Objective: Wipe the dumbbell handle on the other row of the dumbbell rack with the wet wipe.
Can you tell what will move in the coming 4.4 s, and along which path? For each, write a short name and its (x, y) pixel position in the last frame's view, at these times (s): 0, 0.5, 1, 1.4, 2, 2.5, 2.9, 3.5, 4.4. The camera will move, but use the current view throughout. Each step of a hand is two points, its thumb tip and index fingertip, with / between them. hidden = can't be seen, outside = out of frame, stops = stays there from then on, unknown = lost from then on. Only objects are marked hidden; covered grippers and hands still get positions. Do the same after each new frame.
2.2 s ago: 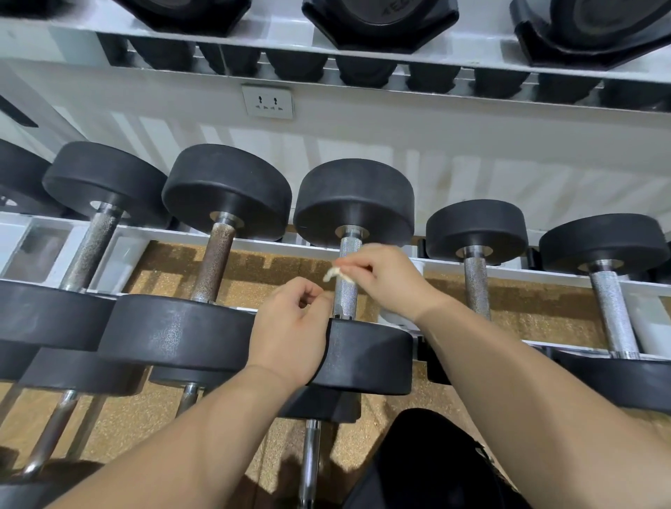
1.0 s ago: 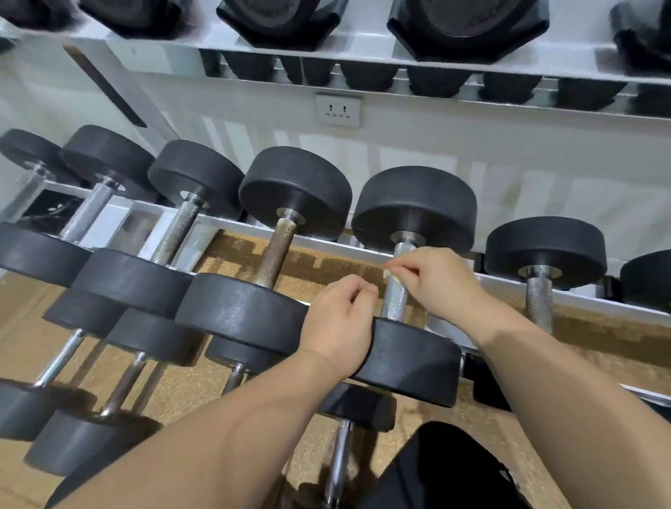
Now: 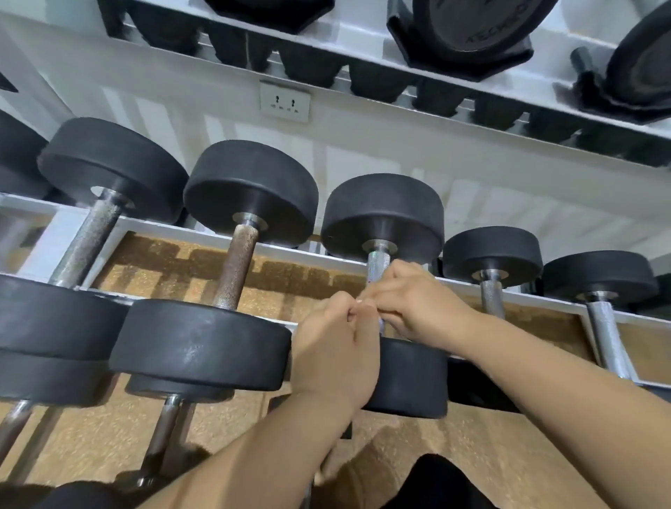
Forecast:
small crumpled white wet wipe: (369, 288) (373, 296) (362, 306) (360, 308) (357, 310) (388, 317) (388, 301) (385, 285) (388, 271)
left hand: (362, 300)/(363, 326) (347, 302)/(357, 329) (357, 342)/(353, 346) (357, 341)/(351, 346) (357, 341)/(352, 348) (354, 338)/(354, 337) (387, 324)/(384, 329) (398, 309)/(376, 326) (398, 310)/(371, 330)
right hand: (371, 316)/(356, 320) (381, 311)/(374, 309) (373, 307)/(363, 304) (370, 326)/(358, 329) (362, 310)/(359, 309) (397, 314)/(388, 317) (381, 311)/(381, 301) (385, 277)/(388, 278) (386, 269)/(386, 265)

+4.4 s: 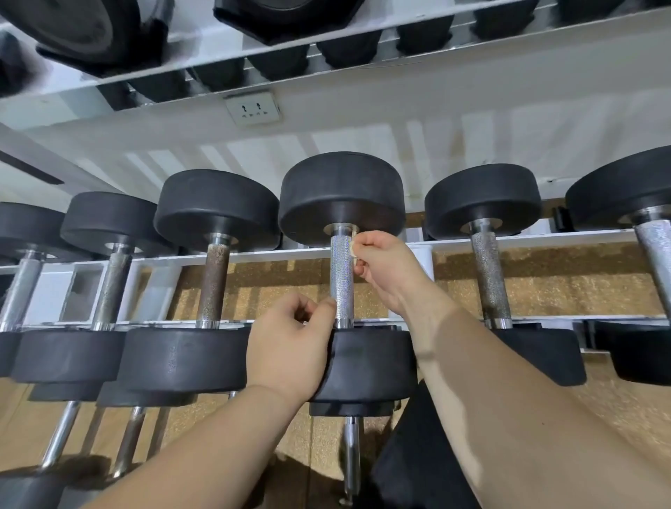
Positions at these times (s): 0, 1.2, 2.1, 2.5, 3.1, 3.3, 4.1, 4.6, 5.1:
small crumpled white wet wipe: (354, 252) (333, 261) (333, 258) (330, 278) (316, 306) (259, 295) (214, 283) (190, 277) (206, 277)
left hand: (329, 297)/(317, 320) (325, 297)/(315, 325) (319, 294)/(312, 321) (318, 296)/(311, 322) (277, 322)/(282, 316) (165, 300)/(170, 303) (141, 302)/(157, 318) (133, 293)/(159, 316) (125, 295)/(161, 318)
right hand: (353, 249)/(350, 246) (334, 262)/(331, 261) (340, 256)/(328, 255) (337, 275)/(323, 274) (310, 296)/(302, 305) (256, 285)/(246, 290) (198, 271)/(194, 267) (191, 281)/(188, 270) (209, 287)/(211, 288)

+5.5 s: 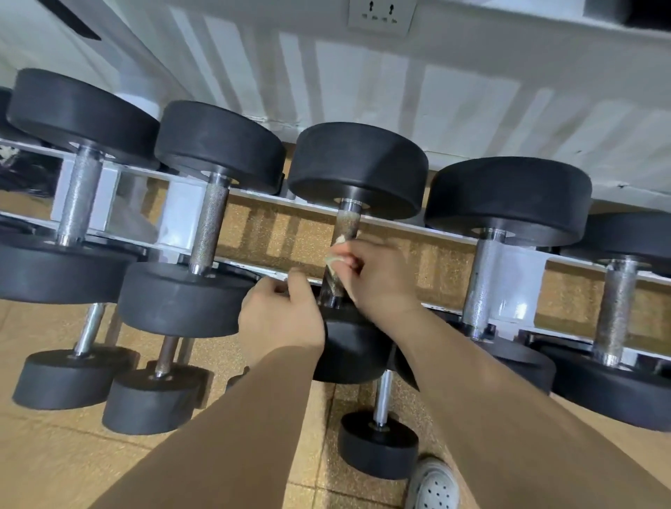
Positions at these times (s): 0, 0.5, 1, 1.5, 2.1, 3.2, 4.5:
small crumpled white wet wipe: (335, 255) (331, 258) (335, 270) (336, 239) (341, 207) (330, 277) (335, 214)
right hand: (336, 262)/(331, 251) (332, 270)/(332, 276) (339, 284)/(325, 274) (333, 252)/(325, 243) (344, 212)/(335, 212) (331, 290)/(332, 297) (337, 217)/(331, 216)

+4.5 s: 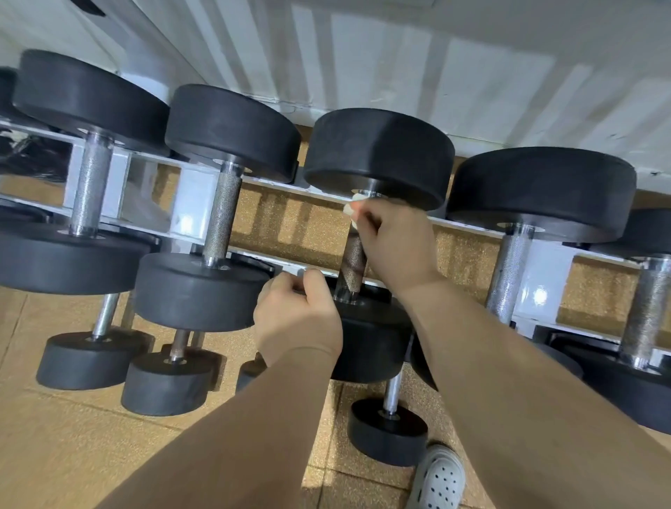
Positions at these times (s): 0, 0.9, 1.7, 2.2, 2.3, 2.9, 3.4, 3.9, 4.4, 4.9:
small crumpled white wet wipe: (353, 207) (344, 233) (339, 258) (338, 254) (340, 228) (344, 276) (344, 239) (358, 234) (357, 239) (358, 253)
left hand: (302, 271)/(309, 299) (298, 276)/(307, 289) (306, 317)/(291, 300) (296, 320)/(294, 307) (298, 319)/(294, 306) (299, 308)/(287, 306) (315, 271)/(310, 294) (320, 270)/(315, 288) (322, 274)/(316, 286) (326, 273)/(319, 290)
right hand: (355, 211)/(349, 209) (342, 227)/(345, 226) (341, 258)/(342, 264) (327, 246)/(340, 249) (333, 220)/(342, 223) (351, 276)/(342, 278) (350, 242)/(351, 242) (365, 235)/(367, 243) (364, 240)/(363, 243) (364, 249)/(363, 251)

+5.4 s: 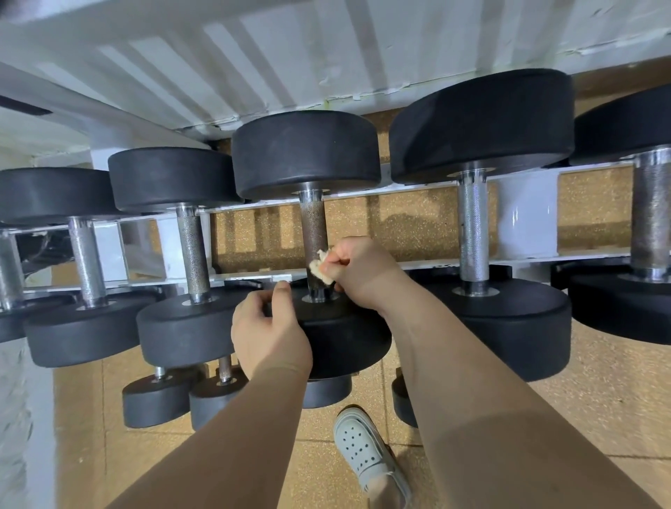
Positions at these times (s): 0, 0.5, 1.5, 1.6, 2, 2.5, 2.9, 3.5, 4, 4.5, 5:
small crumpled white wet wipe: (320, 268) (317, 263) (315, 217) (317, 256) (314, 223) (305, 209) (307, 219) (301, 236) (300, 272) (302, 264) (295, 237)
left hand: (274, 284)/(284, 303) (275, 284)/(285, 303) (275, 286)/(284, 305) (276, 285)/(283, 306) (275, 285)/(284, 306) (274, 288)/(284, 304) (271, 286)/(284, 301) (265, 289)/(284, 306) (273, 286)/(286, 299) (277, 288)/(288, 284) (279, 286)/(290, 291)
right hand: (324, 263)/(325, 273) (316, 257)/(322, 269) (319, 210)/(318, 223) (321, 255)/(324, 267) (320, 213)/(319, 219) (313, 198)/(316, 202) (310, 219)/(304, 213) (308, 243)/(299, 222) (304, 267)/(300, 266) (304, 265)/(298, 257) (306, 236)/(295, 236)

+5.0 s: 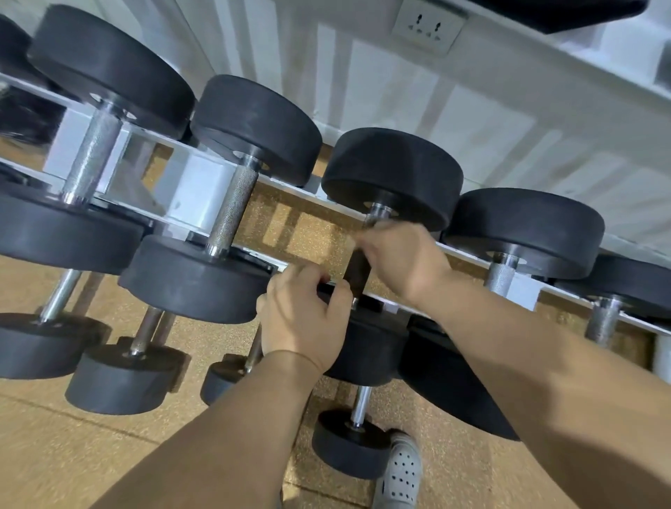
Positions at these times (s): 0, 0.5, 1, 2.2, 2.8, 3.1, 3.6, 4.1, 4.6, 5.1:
small crumpled white wet wipe: (351, 240) (358, 233) (358, 258) (335, 255) (199, 261) (224, 215) (223, 196) (221, 191) (211, 208) (219, 197)
left hand: (338, 278)/(331, 287) (333, 275)/(333, 286) (337, 275)/(335, 297) (334, 279)/(333, 280) (135, 243)/(146, 221) (172, 209)/(188, 211) (167, 216)/(186, 225) (176, 210)/(188, 225) (166, 212)/(182, 230) (157, 209)/(182, 226)
right hand: (365, 245)/(349, 239) (370, 231)/(357, 222) (362, 258)/(362, 254) (350, 248)/(344, 238) (195, 258)/(200, 248) (223, 221)/(218, 210) (229, 196)/(221, 193) (230, 192)/(225, 197) (225, 210)/(217, 215) (230, 203)/(223, 207)

